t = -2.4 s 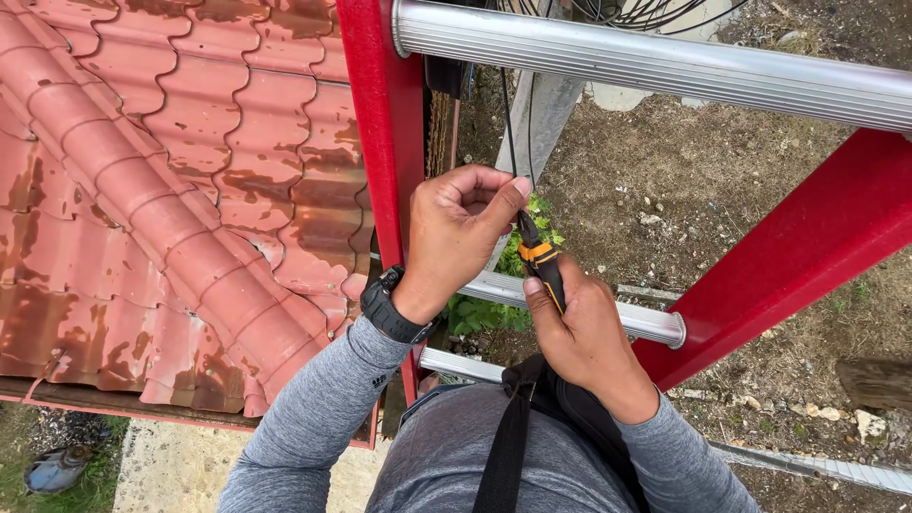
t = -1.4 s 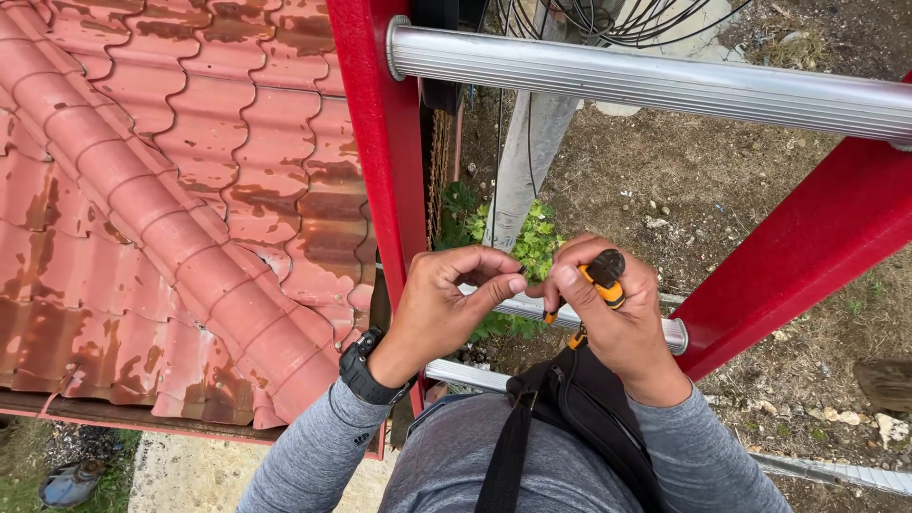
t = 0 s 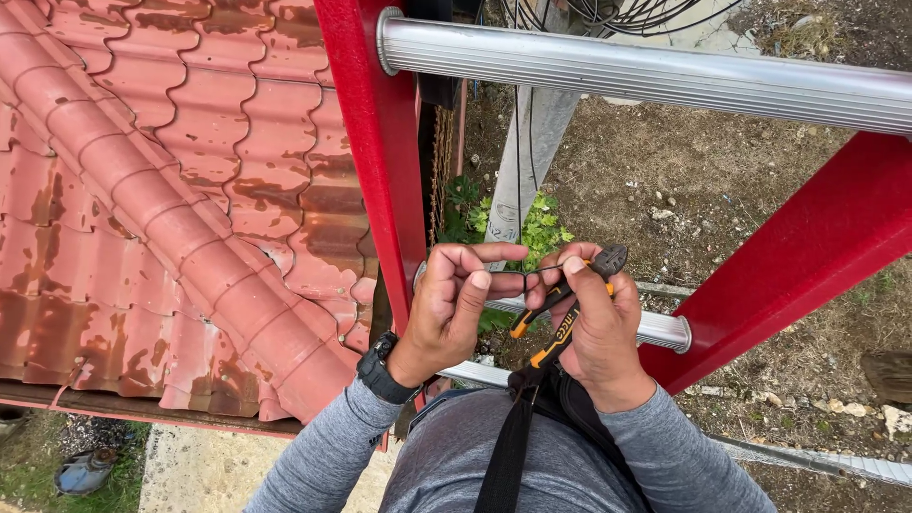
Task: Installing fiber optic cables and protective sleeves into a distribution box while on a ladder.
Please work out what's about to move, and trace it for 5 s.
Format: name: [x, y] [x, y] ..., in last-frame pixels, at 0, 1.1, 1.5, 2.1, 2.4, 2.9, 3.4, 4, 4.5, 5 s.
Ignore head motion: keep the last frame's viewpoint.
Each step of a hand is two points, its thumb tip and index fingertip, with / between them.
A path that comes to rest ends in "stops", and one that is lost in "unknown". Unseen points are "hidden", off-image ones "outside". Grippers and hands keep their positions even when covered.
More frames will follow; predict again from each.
orange and black cutting pliers: [579, 304] [567, 329] [588, 253] [584, 264] [587, 255] [587, 245] [568, 264] [540, 267] stops
thin black fiber optic cable: [527, 274] [510, 247] [513, 262] [517, 268] [509, 255] [506, 245] [504, 217] [520, 210] [523, 216] [509, 208]
left hand: [484, 271]/[482, 269] [502, 266]/[512, 263] [504, 272]/[503, 268] [505, 279]/[508, 271] [506, 277]/[501, 259] [496, 260]/[497, 258] [500, 235]/[499, 220] [507, 219]/[508, 204] [505, 232]/[518, 216] [499, 219]/[499, 207]
right hand: [570, 261]/[562, 264] [537, 293]/[548, 291] [537, 254]/[537, 240] [538, 271]/[519, 245] [530, 256]/[530, 233] [530, 242]/[533, 236] [573, 225]/[569, 221] [530, 283]/[522, 267] [529, 280]/[525, 270] [532, 285]/[524, 276]

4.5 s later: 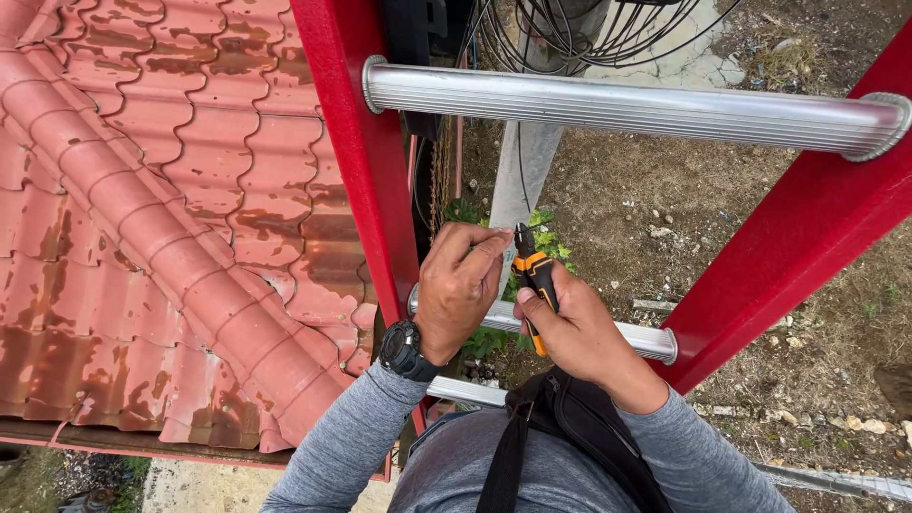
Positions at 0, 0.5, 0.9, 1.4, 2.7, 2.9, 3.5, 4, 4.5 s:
orange and black cutting pliers: [533, 276] [531, 279] [525, 277] [538, 277] hidden hidden hidden [544, 447] outside
thin black fiber optic cable: [510, 232] [497, 225] [500, 239] [505, 241] hidden hidden hidden hidden [469, 235]
left hand: [495, 248]/[505, 232] [488, 237]/[487, 225] [494, 245]/[494, 233] [500, 249]/[500, 238] [510, 259]/[505, 255] [516, 268]/[509, 262] [505, 292]/[499, 285] [514, 270]/[508, 265] [520, 258]/[512, 256]
right hand: [522, 294]/[518, 285] [525, 298]/[517, 290] [520, 298]/[514, 290] [529, 294]/[527, 293] outside unknown

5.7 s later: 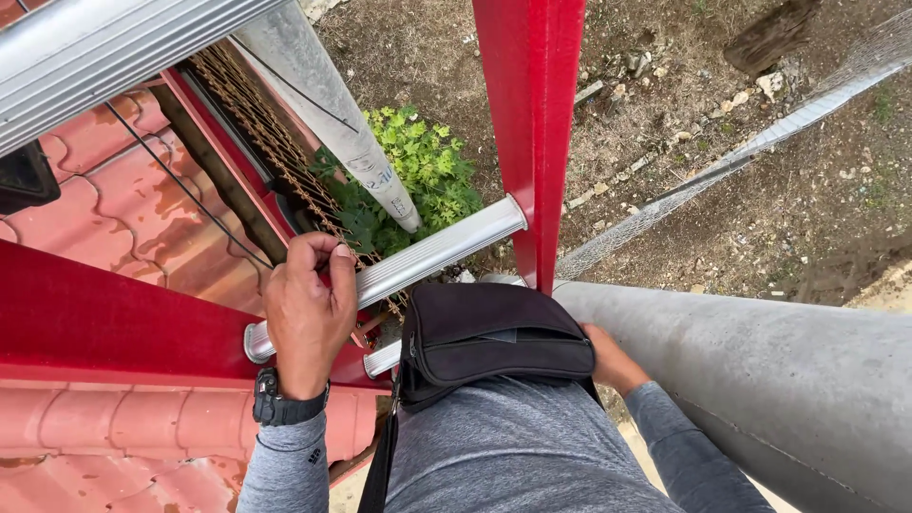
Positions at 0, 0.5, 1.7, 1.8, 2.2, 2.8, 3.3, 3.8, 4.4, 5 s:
thin black fiber optic cable: [259, 261] [268, 263] hidden hidden hidden [328, 226] [336, 227] [345, 246] [361, 247] [336, 243]
clear plastic connector packet: hidden hidden hidden hidden hidden hidden [467, 314] [469, 309] [492, 329] [499, 299]
green and white fiber connector: hidden hidden hidden hidden hidden hidden [460, 317] [466, 310] [475, 328] [501, 303]
left hand: [340, 247]/[331, 247] [350, 254]/[341, 255] [349, 253]/[343, 252] [351, 249]/[342, 245] [424, 303]/[392, 251] [431, 279]/[413, 222] [435, 289]/[419, 260] [451, 325]/[449, 298] [463, 347]/[462, 328] [453, 318]/[444, 288]
right hand: [562, 350]/[558, 335] [556, 365]/[553, 333] [581, 345]/[569, 310] [612, 313]/[615, 300] [522, 304]/[510, 287] [473, 331]/[448, 306] [482, 311]/[473, 296] [488, 295]/[485, 295] [506, 324]/[503, 330] [501, 283]/[488, 277]

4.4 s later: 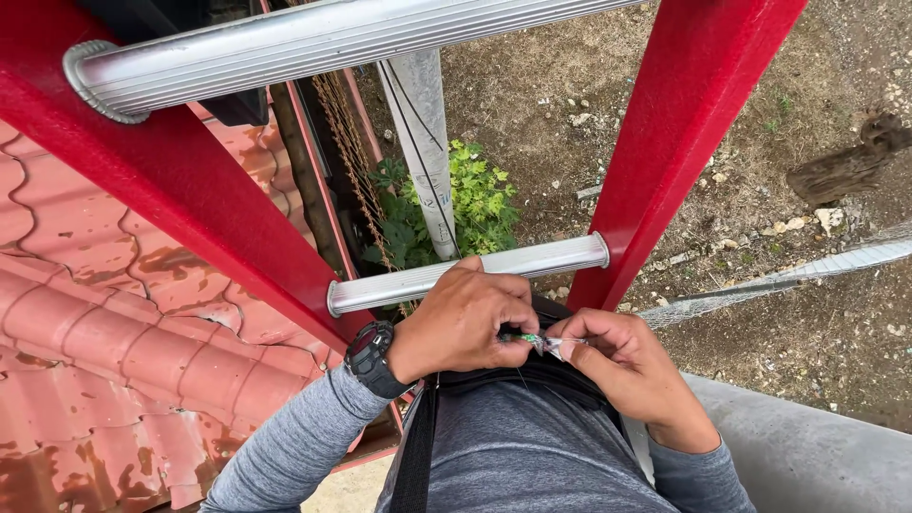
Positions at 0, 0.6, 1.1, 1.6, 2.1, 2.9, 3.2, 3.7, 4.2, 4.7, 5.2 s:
thin black fiber optic cable: [450, 242] [438, 231] [466, 202] [415, 258] [406, 171] [386, 145] [385, 145] [397, 154] [390, 162] [394, 157] [398, 165]
clear plastic connector packet: [549, 345] [564, 317] [477, 243] [447, 224] [437, 208] [423, 243] [425, 243] [430, 231] [423, 228] [426, 228] [427, 221]
green and white fiber connector: [533, 341] [566, 321] [475, 245] hidden hidden hidden [408, 210] [424, 216] [428, 230] [431, 206] hidden
small orange connector boot: hidden [567, 338] [476, 270] hidden hidden [419, 222] [416, 224] [433, 239] [428, 240] [434, 215] hidden
left hand: [521, 354]/[523, 337] [526, 321]/[521, 294] [466, 218]/[459, 208] [435, 222]/[434, 204] [426, 184]/[431, 196] [381, 161]/[401, 168] [376, 159]/[399, 167] [392, 169]/[421, 174] [391, 177]/[435, 183] [406, 179]/[428, 176] [420, 184]/[430, 189]
right hand: [561, 345]/[556, 350] [571, 302]/[558, 295] [487, 212]/[483, 202] [457, 201]/[462, 204] [438, 190]/[440, 194] [442, 272]/[445, 272] [443, 306]/[446, 303] [429, 229]/[421, 200] [432, 236]/[429, 214] [442, 198]/[446, 187] [438, 217]/[428, 194]

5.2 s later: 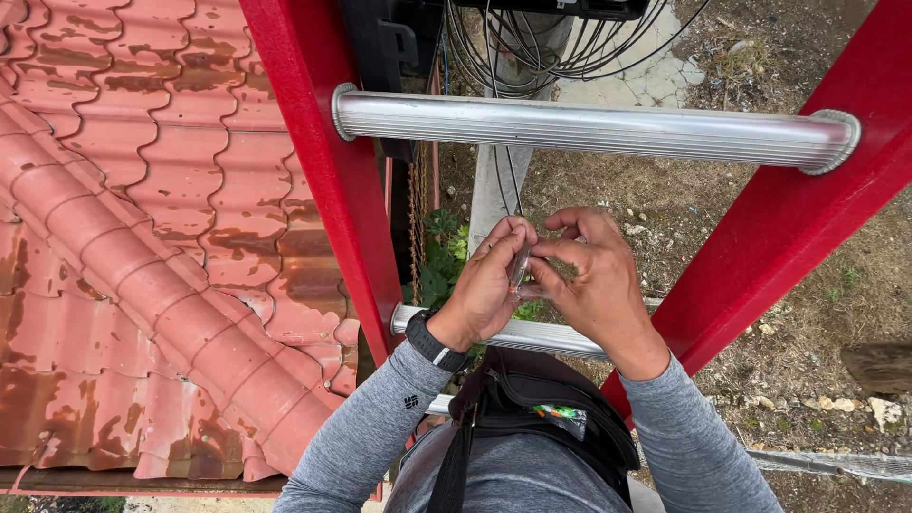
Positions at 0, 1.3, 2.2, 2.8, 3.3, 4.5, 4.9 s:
thin black fiber optic cable: [509, 211] [503, 207] [507, 215] [456, 243] [454, 205] [492, 206] [504, 255]
clear plastic connector packet: [520, 265] [561, 211] [559, 229] [569, 256] [516, 270] hidden hidden
green and white fiber connector: hidden [529, 253] [502, 267] [486, 274] [466, 246] [453, 237] [449, 248]
left hand: [521, 232]/[529, 240] [516, 228]/[528, 228] [534, 250]/[526, 255] [511, 273]/[510, 268] [485, 238]/[487, 238] [481, 217]/[487, 224] [416, 186]/[431, 191]
right hand: [533, 265]/[533, 243] [538, 262]/[539, 244] [537, 266]/[538, 264] [593, 236]/[610, 259] [521, 274]/[533, 273] [520, 260]/[510, 216] [516, 267]/[517, 249]

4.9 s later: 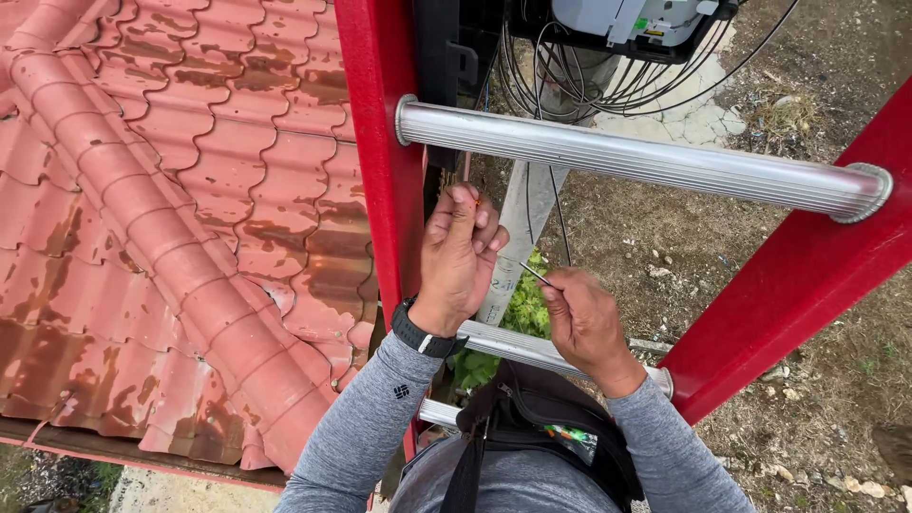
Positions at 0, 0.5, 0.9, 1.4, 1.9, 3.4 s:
thin black fiber optic cable: [536, 274] [549, 256] [556, 251] [543, 258] [526, 290] [587, 257]
green and white fiber connector: [485, 259] [478, 272] [484, 281] [469, 280] [451, 288] hidden
small orange connector boot: [472, 204] [537, 264] [536, 272] [527, 270] [514, 287] hidden
left hand: [463, 197]/[476, 204] [527, 272]/[519, 257] [537, 280]/[540, 262] [519, 281]/[521, 269] [508, 294]/[507, 280] [554, 459]/[524, 404]
right hand: [546, 287]/[549, 270] [551, 272]/[547, 253] [544, 271]/[540, 271] [544, 277]/[541, 259] [536, 300]/[524, 291] [587, 264]/[579, 259]

